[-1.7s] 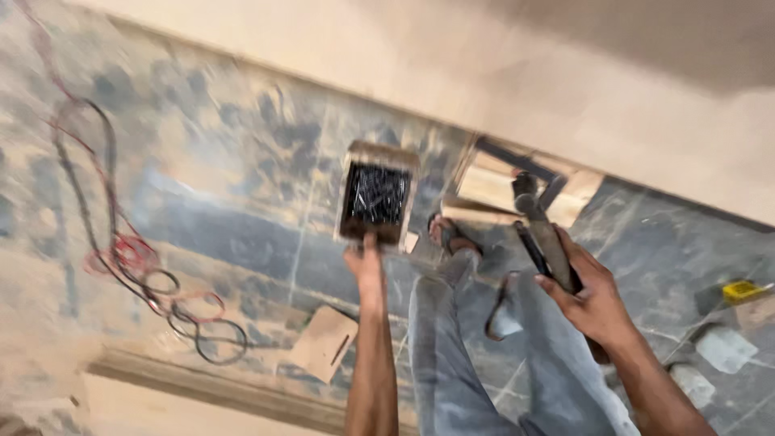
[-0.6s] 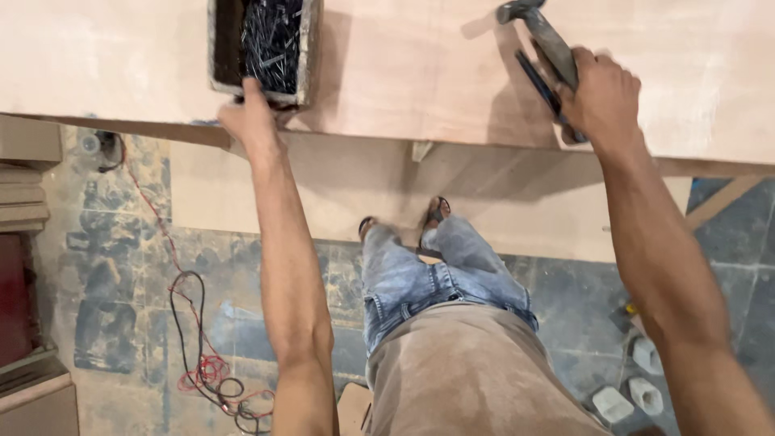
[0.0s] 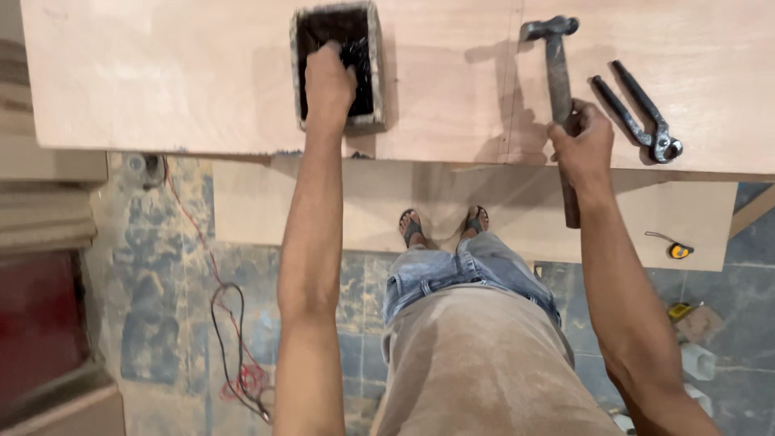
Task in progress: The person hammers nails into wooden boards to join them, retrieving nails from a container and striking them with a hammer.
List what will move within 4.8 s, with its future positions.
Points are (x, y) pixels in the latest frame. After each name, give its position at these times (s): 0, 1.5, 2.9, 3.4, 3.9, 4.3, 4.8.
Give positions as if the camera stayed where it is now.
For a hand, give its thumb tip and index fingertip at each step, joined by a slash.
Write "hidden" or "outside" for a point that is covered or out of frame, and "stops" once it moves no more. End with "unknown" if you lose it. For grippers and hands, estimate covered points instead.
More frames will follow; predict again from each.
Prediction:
hammer with wooden handle: (561, 107) (577, 117) (581, 128) (596, 125) (611, 97) (610, 100) (571, 84)
left hand: (346, 68)/(341, 58) (501, 59)/(501, 50) (511, 61)/(507, 55) stops
right hand: (553, 124)/(565, 102) (571, 115)/(584, 97) (576, 122)/(568, 123) (583, 122)/(580, 119) (602, 120)/(623, 102) (601, 124)/(619, 106) (583, 130)/(606, 118)

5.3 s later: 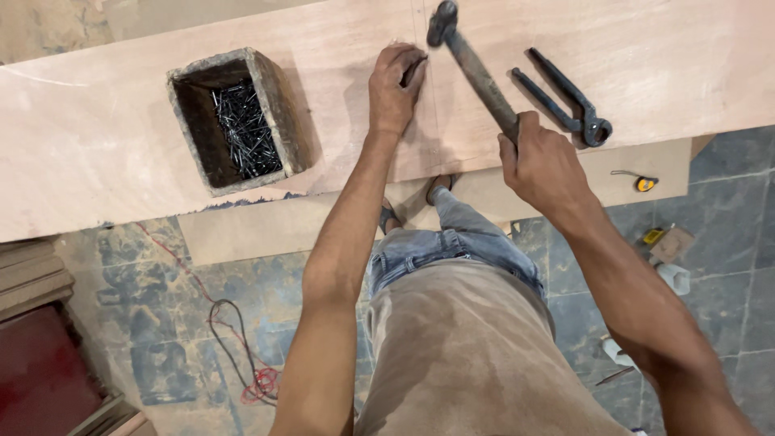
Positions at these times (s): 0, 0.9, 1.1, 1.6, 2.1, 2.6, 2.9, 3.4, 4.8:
hammer with wooden handle: (483, 85) (482, 87) (481, 99) (476, 90) (507, 98) (568, 131) (545, 124) (471, 111) (501, 115)
left hand: (423, 66)/(419, 54) (421, 70)/(417, 58) (424, 69)/(420, 58) (420, 67)/(416, 56) (379, 100)/(382, 70) (385, 112)/(380, 79) stops
right hand: (499, 142)/(521, 133) (499, 151)/(516, 134) (500, 150)/(520, 135) (496, 148)/(514, 133) (498, 150)/(517, 129) (511, 153)/(522, 157) (499, 164)/(512, 151) (495, 155)/(514, 141) (495, 144)/(511, 132)

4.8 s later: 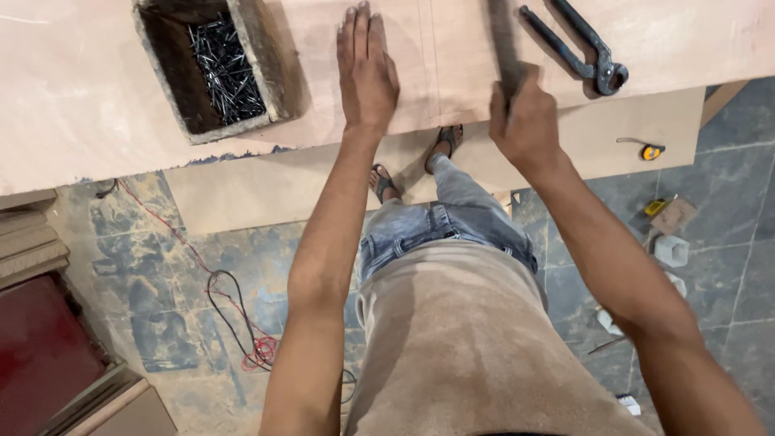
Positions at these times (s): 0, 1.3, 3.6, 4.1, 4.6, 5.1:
hammer with wooden handle: (505, 48) (484, 63) hidden hidden (509, 145) (533, 157)
left hand: (380, 54)/(374, 17) (233, 68)/(234, 63) unknown
right hand: (497, 84)/(516, 69) (474, 81)/(473, 95) unknown

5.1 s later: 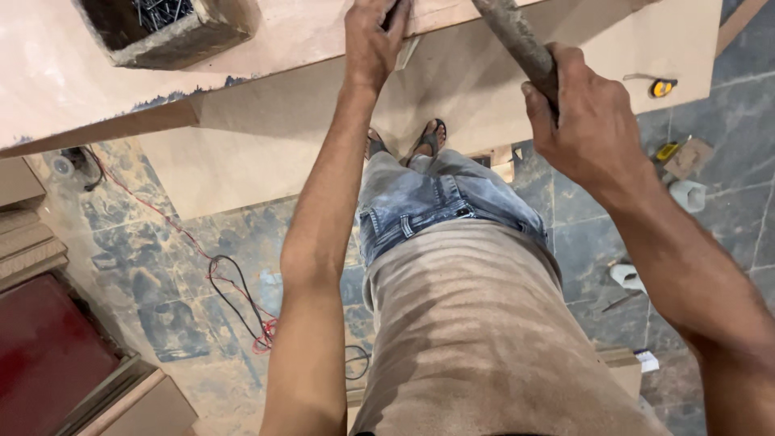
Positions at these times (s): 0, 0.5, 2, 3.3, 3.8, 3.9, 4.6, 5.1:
hammer with wooden handle: (521, 42) (515, 34) (563, 27) (494, 54) (542, 62) (473, 42) (472, 42) (573, 39)
left hand: (408, 2)/outside (410, 1)/outside outside (366, 25)/outside (360, 26)/outside (363, 21)/outside (362, 30)/outside (362, 30)/outside
right hand: (529, 90)/(552, 48) (518, 87)/(544, 59) (518, 89)/(547, 66) (503, 113)/(520, 88) (496, 98)/(505, 86) (494, 106)/(508, 79) (485, 100)/(501, 82) (504, 94)/(535, 75)

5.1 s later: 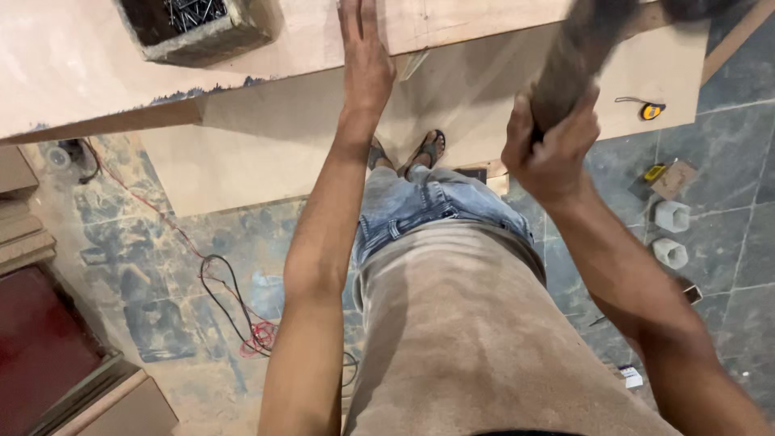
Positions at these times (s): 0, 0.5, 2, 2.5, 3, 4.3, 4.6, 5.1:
hammer with wooden handle: (579, 58) (494, 70) (457, 16) (459, 47) (463, 35) (479, 28) (481, 29) (480, 37)
small metal nail: hidden hidden hidden hidden outside (408, 5) stops
left hand: (377, 38)/outside (377, 48)/outside outside outside outside (406, 12)/(403, 5) stops
right hand: (513, 105)/(543, 89) (494, 113)/(506, 101) (440, 42)/(448, 54) (443, 60)/(446, 68) (444, 58)/(449, 69) (463, 61)/(471, 66) (465, 55)/(471, 63) (505, 94)/(523, 56)

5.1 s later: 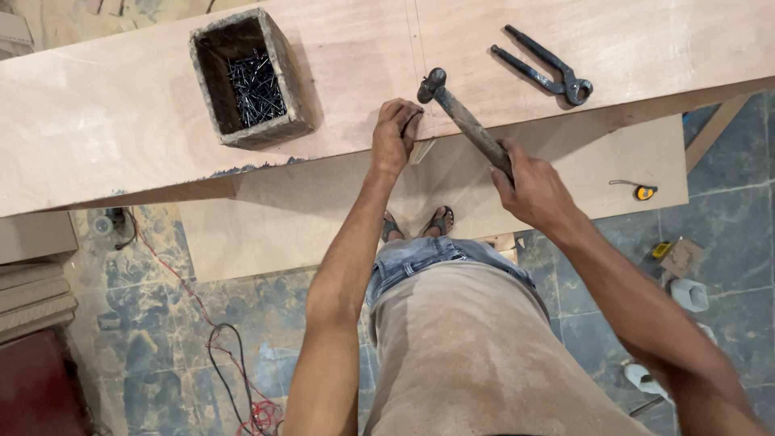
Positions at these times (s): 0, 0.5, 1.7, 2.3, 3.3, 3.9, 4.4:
hammer with wooden handle: (472, 131) (469, 131) (471, 129) (475, 130) (515, 146) (458, 134) (497, 168)
left hand: (416, 116)/(418, 110) (416, 120)/(415, 111) (417, 121)/(416, 113) (390, 115)/(391, 82) (388, 120)/(388, 77) (434, 163)/(418, 136) (434, 168)/(420, 139)
right hand: (495, 172)/(507, 145) (492, 173)/(505, 154) (491, 174)/(506, 160) (481, 178)/(496, 159) (487, 179)/(500, 167) (476, 185)/(487, 164) (478, 184)/(482, 175)

